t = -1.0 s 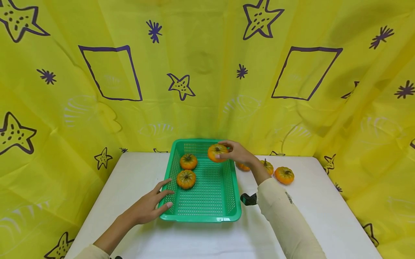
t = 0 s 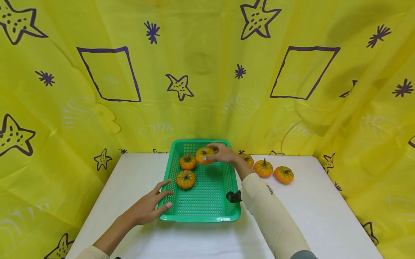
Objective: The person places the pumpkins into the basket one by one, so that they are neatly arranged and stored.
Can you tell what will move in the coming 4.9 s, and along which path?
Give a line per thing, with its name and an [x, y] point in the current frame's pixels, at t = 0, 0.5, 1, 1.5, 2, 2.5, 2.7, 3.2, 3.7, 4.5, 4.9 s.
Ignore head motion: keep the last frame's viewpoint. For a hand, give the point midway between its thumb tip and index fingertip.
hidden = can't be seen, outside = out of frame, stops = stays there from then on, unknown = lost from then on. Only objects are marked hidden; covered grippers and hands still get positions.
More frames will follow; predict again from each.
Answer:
small orange pumpkin: [206, 155] [203, 159] [202, 163] [202, 167] [203, 169] [202, 171] [201, 172] [199, 174] [197, 174] [193, 176] [192, 176]
small orange pumpkin: [185, 180] [185, 180] [185, 180] [185, 180] [185, 180] [186, 182] [186, 183] [185, 186] [185, 189] [184, 192] [184, 193]
right hand: [207, 153] [206, 156] [205, 160] [205, 164] [206, 166] [206, 169] [206, 169] [204, 172] [202, 173] [198, 175] [198, 175]

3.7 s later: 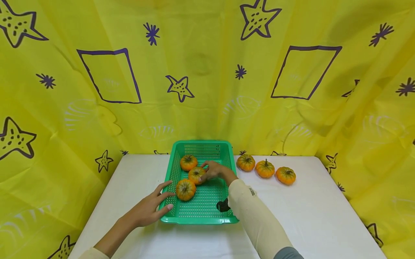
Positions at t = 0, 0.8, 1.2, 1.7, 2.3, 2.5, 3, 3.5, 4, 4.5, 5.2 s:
small orange pumpkin: [198, 176] [194, 177] [193, 178] [193, 177] [191, 177] stops
right hand: [203, 175] [199, 176] [199, 176] [198, 176] [196, 176] [196, 177] [196, 177] [195, 177] [197, 173] [208, 161] [245, 151]

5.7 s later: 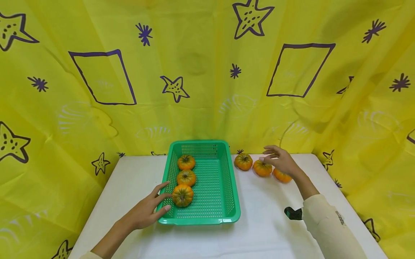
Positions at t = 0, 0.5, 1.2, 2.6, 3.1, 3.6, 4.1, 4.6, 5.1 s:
small orange pumpkin: [282, 174] [282, 174] [283, 173] [280, 164] [269, 155] [254, 151] [245, 149] [236, 150] [226, 151]
right hand: [266, 153] [283, 160] [287, 171] [282, 160] [271, 152] [256, 147] [247, 146] [238, 148] [228, 149]

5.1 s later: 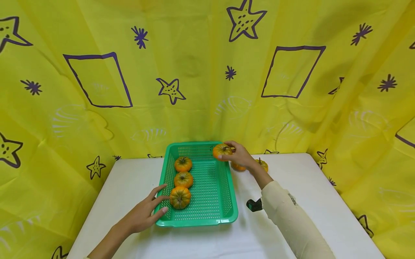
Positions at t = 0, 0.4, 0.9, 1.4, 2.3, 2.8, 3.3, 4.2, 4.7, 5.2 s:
small orange pumpkin: [222, 152] [218, 153] [212, 154] [208, 155] [204, 160] [205, 163] stops
right hand: [224, 150] [220, 151] [213, 150] [209, 152] [206, 156] [207, 160] [207, 163] [208, 165] [208, 164] [207, 160]

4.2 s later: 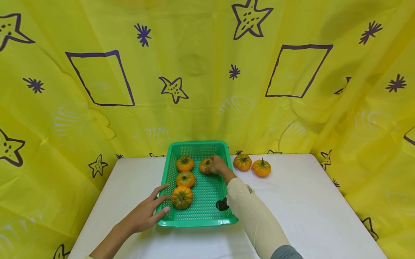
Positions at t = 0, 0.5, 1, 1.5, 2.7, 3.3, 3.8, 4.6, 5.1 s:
right hand: [210, 164] [210, 164] [210, 160] [211, 151] [262, 153] [269, 168] [268, 167] stops

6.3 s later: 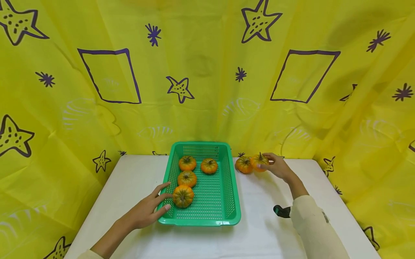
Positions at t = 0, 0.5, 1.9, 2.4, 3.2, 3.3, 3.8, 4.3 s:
small orange pumpkin: [260, 163] [251, 156] [218, 160] [212, 167] [208, 177] stops
right hand: [263, 160] [256, 154] [220, 158] [214, 165] [210, 175] [210, 175] [208, 176] [209, 178]

